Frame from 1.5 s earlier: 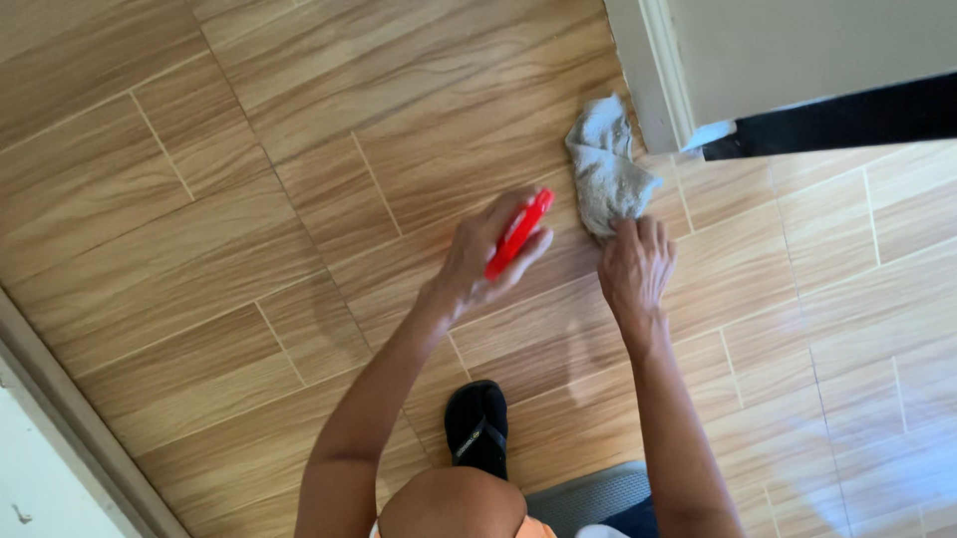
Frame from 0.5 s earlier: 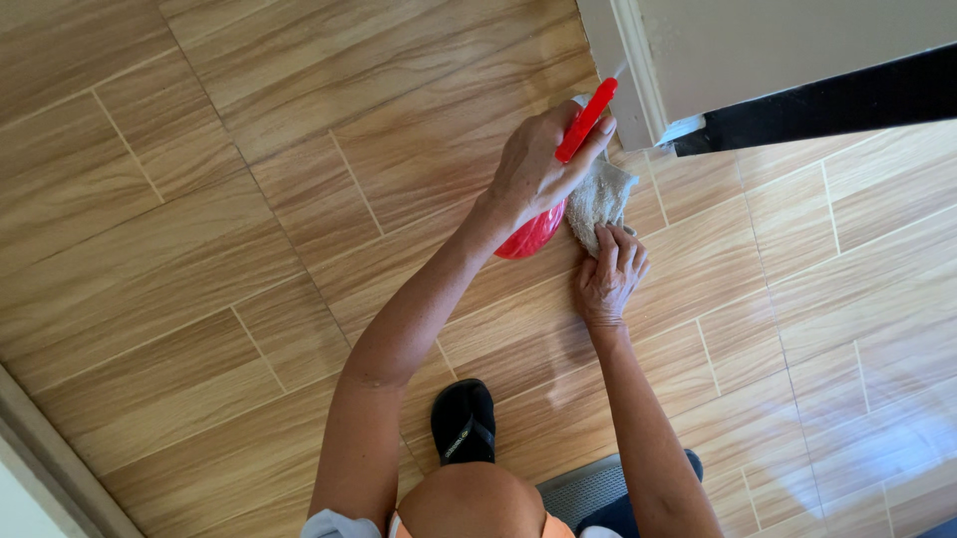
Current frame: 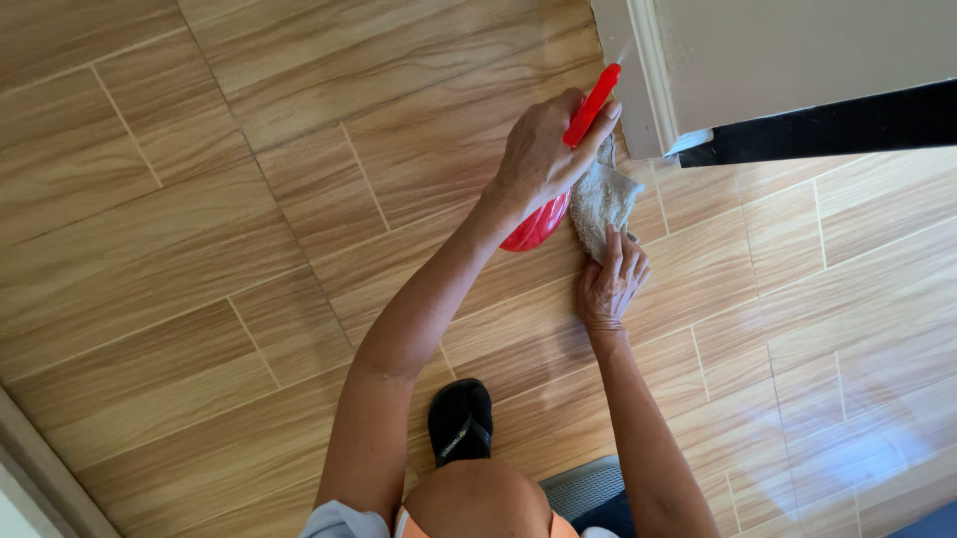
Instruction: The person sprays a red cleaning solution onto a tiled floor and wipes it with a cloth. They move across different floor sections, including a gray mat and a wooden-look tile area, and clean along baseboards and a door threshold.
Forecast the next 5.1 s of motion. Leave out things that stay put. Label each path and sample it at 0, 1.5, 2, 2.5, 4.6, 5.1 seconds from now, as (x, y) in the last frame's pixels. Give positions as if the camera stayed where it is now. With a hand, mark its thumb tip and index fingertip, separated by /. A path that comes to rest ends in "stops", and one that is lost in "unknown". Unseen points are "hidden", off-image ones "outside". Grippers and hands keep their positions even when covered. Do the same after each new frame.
red spray bottle: (553, 194) (499, 193) (500, 198) (509, 205) (518, 103) (508, 108)
gray cleaning cloth: (604, 197) (609, 25) (617, 53) hidden hidden outside
left hand: (618, 107)/(594, 119) (528, 172)/(511, 155) (532, 180)/(514, 157) (541, 183)/(520, 162) (550, 76)/(524, 78) (541, 77)/(517, 76)
right hand: (601, 266)/(610, 228) (612, 78)/(610, 42) (623, 146)/(612, 83) unknown

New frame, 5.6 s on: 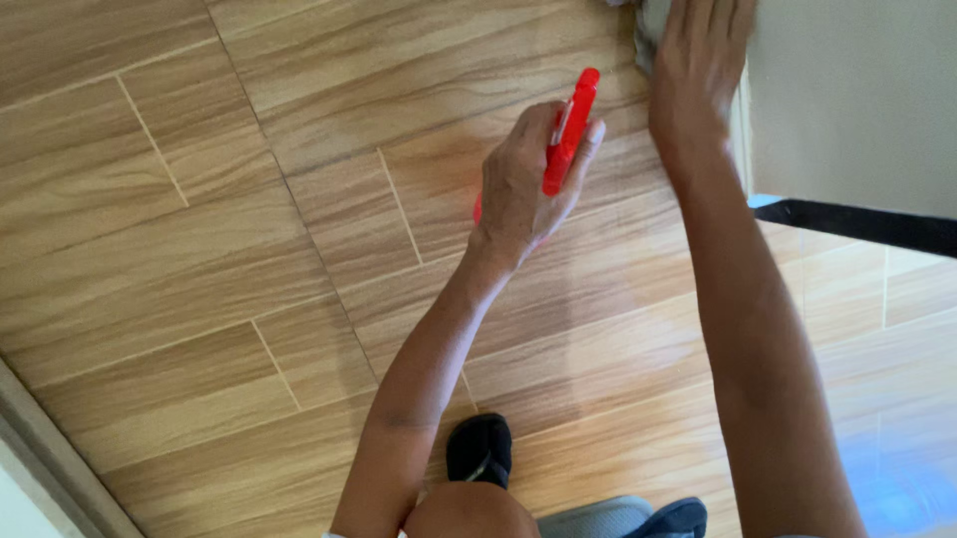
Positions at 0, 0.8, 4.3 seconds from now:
red spray bottle: (558, 157) (666, 285) (629, 249)
gray cleaning cloth: (646, 27) (639, 122) hidden
left hand: (601, 130)/(574, 117) (667, 345)/(717, 239) unknown
right hand: (684, 40)/outside (615, 289)/(695, 231) (614, 213)/(695, 160)

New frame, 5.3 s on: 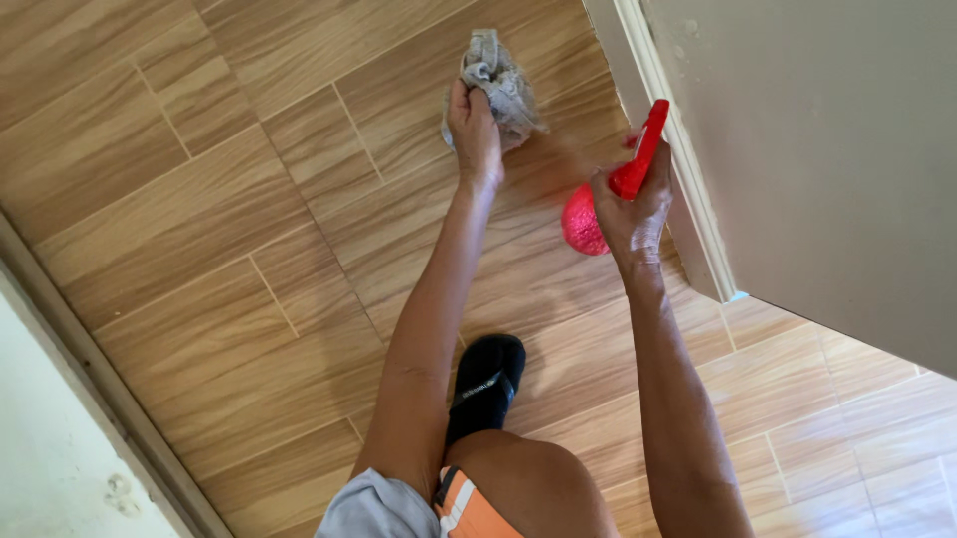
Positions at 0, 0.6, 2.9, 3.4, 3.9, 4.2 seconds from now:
red spray bottle: (610, 194) (604, 185) (644, 283) (624, 206) (610, 145) (599, 109)
gray cleaning cloth: (498, 90) (518, 103) (602, 4) (573, 15) (549, 24) (515, 37)
left hand: (476, 62)/(490, 51) (508, 92)/(520, 76) outside unknown
right hand: (603, 167)/(637, 125) (597, 160)/(613, 118) (626, 272)/(686, 242) (614, 189)/(648, 136) (594, 120)/(619, 66) (583, 74)/(601, 22)

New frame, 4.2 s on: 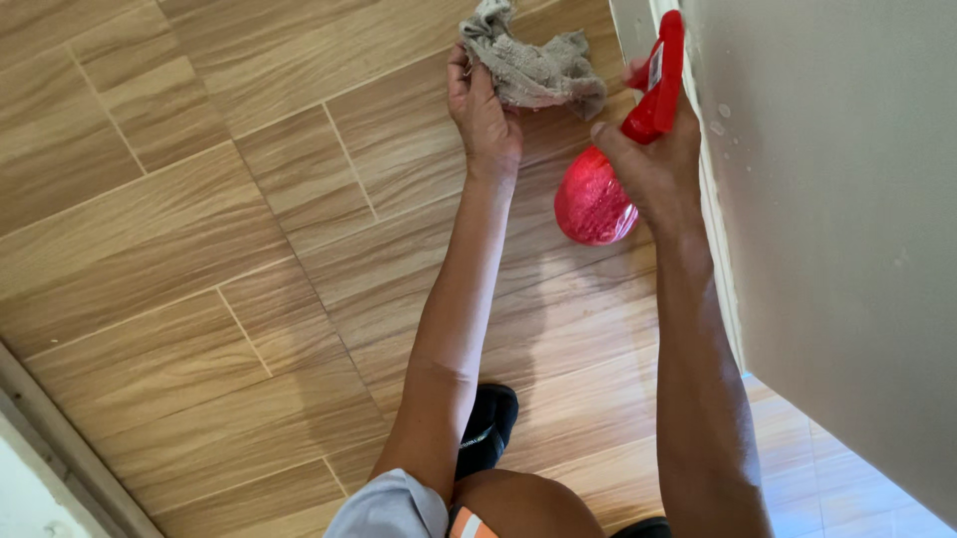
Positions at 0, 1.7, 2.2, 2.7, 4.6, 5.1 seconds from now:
red spray bottle: (618, 161) (644, 266) (646, 270) (645, 272) (644, 277) (650, 279)
gray cleaning cloth: (532, 67) hidden hidden outside hidden (606, 51)
right hand: (604, 121)/(631, 68) (628, 250)/(685, 217) (623, 259)/(681, 228) (620, 261)/(682, 233) (621, 268)/(678, 239) (629, 268)/(687, 236)

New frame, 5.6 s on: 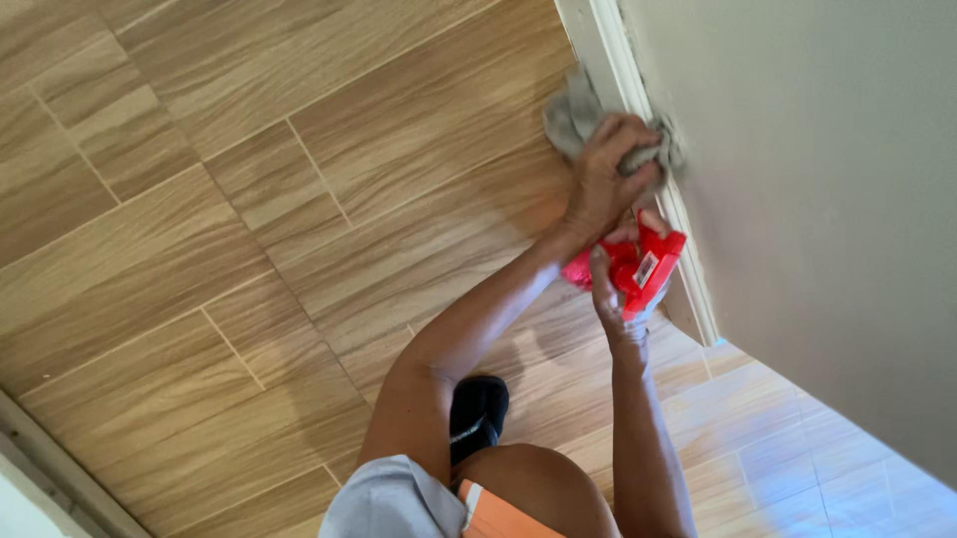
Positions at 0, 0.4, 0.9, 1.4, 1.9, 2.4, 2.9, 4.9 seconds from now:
red spray bottle: (625, 269) (624, 321) (613, 320) (612, 315) (612, 313) (623, 327) (632, 337) (634, 362)
gray cleaning cloth: (601, 126) (638, 70) (652, 72) (835, 122) (932, 230) (720, 185) (601, 41) hidden
left hand: (651, 161)/(655, 130) (656, 81)/(654, 38) (644, 91)/(664, 51) (830, 176)/(897, 152) (876, 281)/(926, 322) (774, 297)/(820, 315) (631, 55)/(652, 5) unknown
right hand: (596, 257)/(645, 223) (608, 314)/(653, 287) (599, 308)/(646, 284) (598, 305)/(643, 277) (595, 302)/(641, 275) (602, 312)/(630, 294) (616, 329)/(659, 305) (622, 354)/(667, 331)

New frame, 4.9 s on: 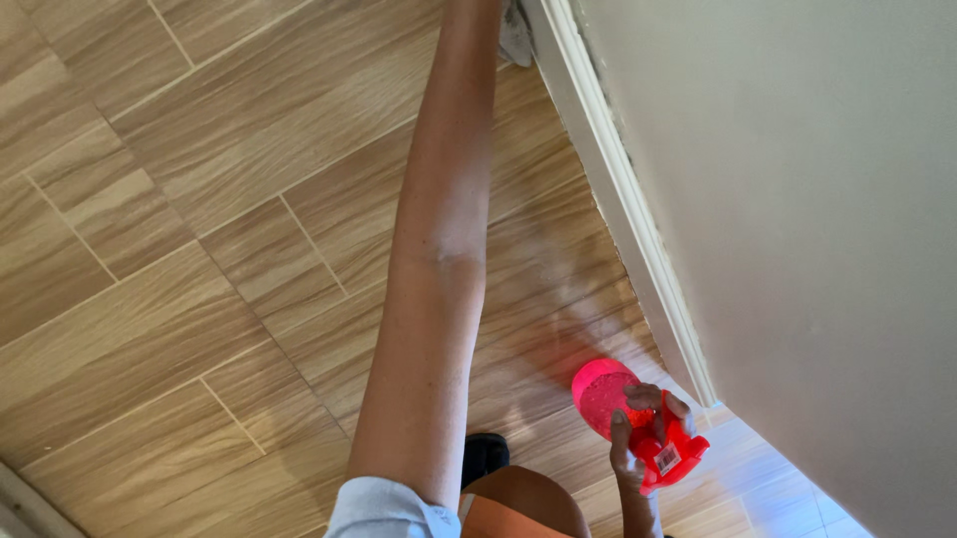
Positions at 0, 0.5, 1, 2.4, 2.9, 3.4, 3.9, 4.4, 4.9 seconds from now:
red spray bottle: (634, 420) (636, 417) (631, 413) (661, 464) (664, 471) (664, 477) (668, 480) (664, 484) (672, 468)
gray cleaning cloth: hidden (596, 180) hidden (584, 200) (579, 207) (493, 70) (552, 124) (608, 275) (573, 173)
right hand: (622, 410)/(666, 389) (623, 407)/(665, 391) (612, 398)/(651, 383) (645, 456)/(673, 432) (649, 463)/(688, 444) (654, 468)/(695, 468) (664, 462)/(694, 486) (653, 478)/(688, 457) (656, 443)/(695, 426)

